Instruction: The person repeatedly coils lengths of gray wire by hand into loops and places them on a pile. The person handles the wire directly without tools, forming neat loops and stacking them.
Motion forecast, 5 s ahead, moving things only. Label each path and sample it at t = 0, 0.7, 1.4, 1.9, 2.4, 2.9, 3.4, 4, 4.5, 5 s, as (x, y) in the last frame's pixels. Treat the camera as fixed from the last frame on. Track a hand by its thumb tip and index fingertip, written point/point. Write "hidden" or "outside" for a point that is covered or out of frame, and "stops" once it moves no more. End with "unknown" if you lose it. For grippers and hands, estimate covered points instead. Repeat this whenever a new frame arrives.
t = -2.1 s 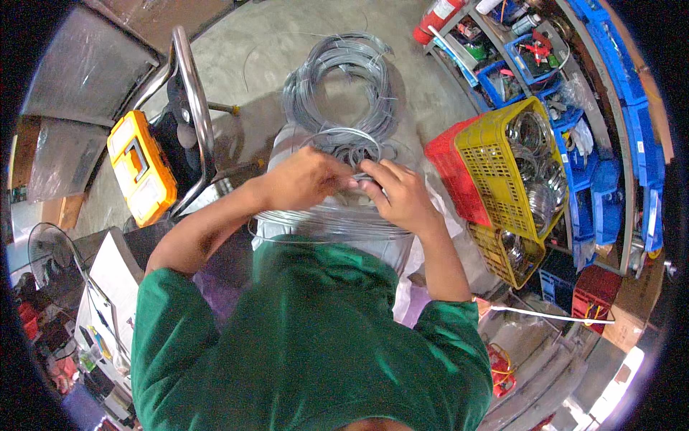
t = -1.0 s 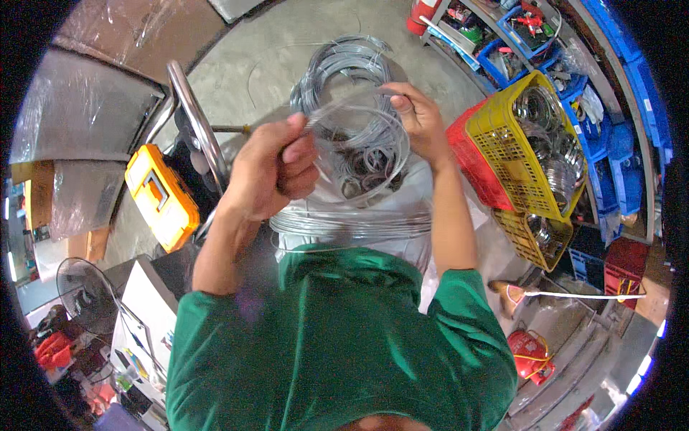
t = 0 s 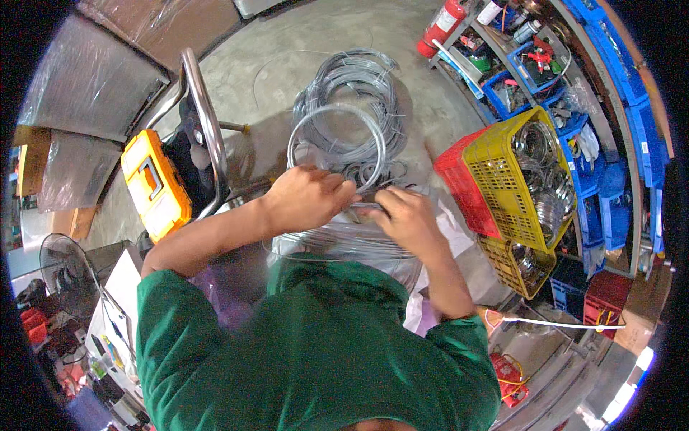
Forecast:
gray wire length: (337, 149) (346, 187) (366, 153) (290, 113) (359, 152) (379, 143) (332, 117) (364, 124) (406, 158) (394, 120)
left hand: (348, 204)/(339, 192) (263, 141)/(272, 188) (293, 119)/(316, 160) (233, 81)/(229, 115) (299, 126)/(300, 165) (325, 121)/(330, 157) (289, 94)/(297, 127) (309, 109)/(317, 142) (344, 126)/(351, 163) (335, 102)/(350, 144)
right hand: (370, 211)/(381, 203) (448, 160)/(441, 169) (386, 178)/(376, 177) (448, 201)/(448, 206) (423, 172)/(408, 176) (406, 174)/(383, 183) (389, 202)/(384, 200) (393, 196)/(397, 192) (444, 172)/(422, 179) (389, 185)/(362, 181)

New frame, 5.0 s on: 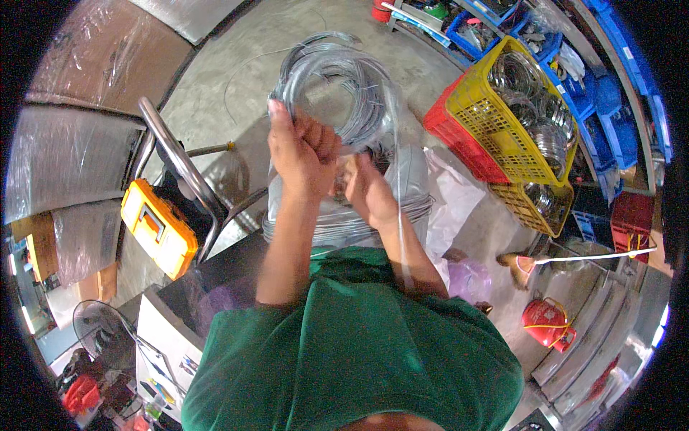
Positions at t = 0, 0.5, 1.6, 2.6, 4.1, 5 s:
gray wire length: (332, 97) (324, 63) (351, 93) (390, 140) (363, 203) (366, 225)
left hand: (265, 102)/(295, 137) (234, 58)/(266, 98) (264, 96)/(285, 130) (328, 110)/(353, 132) (368, 198)/(365, 208) (370, 204)/(369, 245)
right hand: (360, 162)/(333, 166) (404, 132)/(430, 96) (453, 105)/(427, 94) (390, 138)/(384, 102) (404, 134)/(392, 167) (412, 127)/(394, 161)

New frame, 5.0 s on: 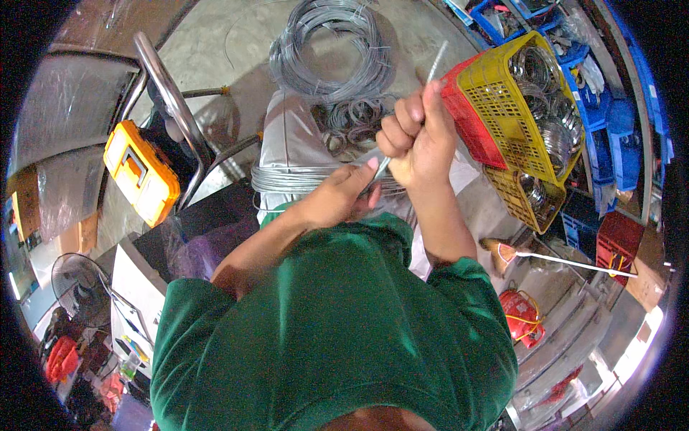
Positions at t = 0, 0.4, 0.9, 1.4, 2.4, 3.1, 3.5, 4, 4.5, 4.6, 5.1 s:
gray wire length: (371, 181) (367, 157) (364, 173) (336, 173) (364, 144) (358, 133) (357, 128) (369, 111) hidden hidden hidden
gray wire length: hidden hidden hidden hidden hidden hidden hidden hidden hidden (348, 167) (400, 145)
left hand: (378, 160)/(369, 204) (352, 125)/(372, 150) (355, 126)/(350, 142) (356, 159)/(337, 139) (364, 110)/(334, 114) (336, 93)/(339, 97) (312, 99)/(336, 96) (327, 167)/(321, 154) (324, 174)/(319, 171) (328, 168)/(321, 164) (298, 142)/(283, 138)
right hand: (441, 86)/(415, 117) (431, 106)/(426, 108) (367, 145)/(373, 134) (364, 143)/(362, 143) (409, 113)/(370, 128) (387, 123)/(384, 125) (393, 110)/(382, 113) (374, 95)/(382, 92) (373, 152)/(372, 145) (368, 169)/(368, 158) (519, 168)/(528, 161)

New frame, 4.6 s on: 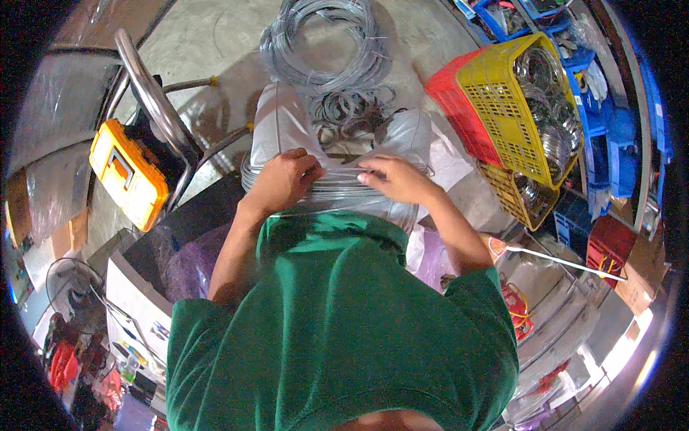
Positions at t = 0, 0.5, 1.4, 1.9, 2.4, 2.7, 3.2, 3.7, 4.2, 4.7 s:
gray wire length: (342, 172) (400, 159) (397, 142) (350, 157) (353, 144) (366, 151) (353, 156) (323, 125) (302, 102) (303, 13)
left hand: (321, 174)/(314, 170) (290, 154)/(273, 147) (396, 246)/(402, 225) (348, 125)/(341, 75) (352, 126)/(349, 91) (334, 141)/(356, 118) (317, 184)/(326, 209) (238, 44)/(258, 23) (359, 133)/(357, 128) (374, 36)/(329, 64)
right hand: (363, 175)/(363, 162) (521, 185)/(530, 178) (408, 80)/(377, 98) (356, 152)/(345, 179) (359, 163)/(354, 166) (385, 164)/(378, 155) (377, 137)/(370, 126) (331, 155)/(328, 152) (383, 150)/(388, 138) (393, 76)/(398, 61)

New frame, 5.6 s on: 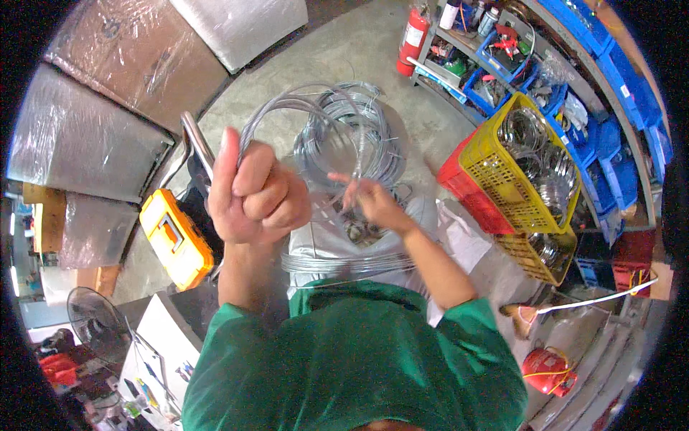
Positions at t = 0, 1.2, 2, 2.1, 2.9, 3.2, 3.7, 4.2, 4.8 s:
gray wire length: (301, 135) (352, 151) (339, 165) (337, 168) (319, 169) (337, 176) (343, 198) (333, 158) (274, 170)
left hand: (226, 129)/(244, 193) (370, 205)/(351, 195) (361, 218)/(342, 218) (361, 215)/(343, 217) (355, 198)/(341, 194) (366, 212)/(356, 212) (363, 246)/(355, 221) (295, 140)/(298, 169) (194, 144)/(202, 185)
right hand: (349, 188)/(337, 189) (357, 229)/(371, 226) (373, 214)/(367, 217) (370, 215)/(365, 218) (365, 231)/(371, 226) (367, 226)/(378, 202) (376, 214)/(386, 207) (382, 175)/(377, 170) (426, 141)/(439, 153)

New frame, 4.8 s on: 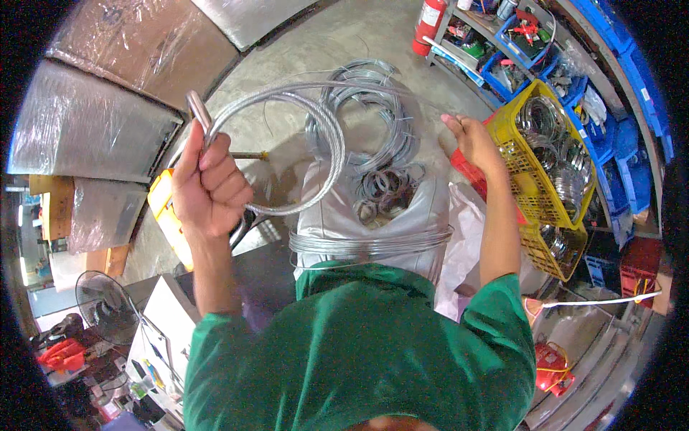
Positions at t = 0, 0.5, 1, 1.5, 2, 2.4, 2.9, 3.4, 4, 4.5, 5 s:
gray wire length: (280, 151) (355, 158) (350, 136) (277, 126) (356, 128) (366, 123) (347, 123) (349, 93) (384, 127) (396, 184) (373, 178)
left hand: (194, 127)/(203, 169) (289, 134)/(296, 174) (293, 125)/(302, 161) (217, 98)/(219, 132) (286, 124)/(296, 158) (306, 120)/(321, 155) (291, 111)/(307, 138) (285, 100)/(304, 130) (320, 126)/(341, 156) (373, 149)/(380, 181) (324, 152)/(340, 178)
right hand: (442, 124)/(455, 136) (402, 116)/(397, 121) (364, 166)/(355, 165) (461, 187)/(460, 191) (433, 143)/(420, 144) (408, 155)/(388, 157) (400, 189)/(386, 185) (404, 199)/(407, 195) (416, 148)/(402, 129) (408, 175)/(379, 152) (436, 171)/(399, 183)

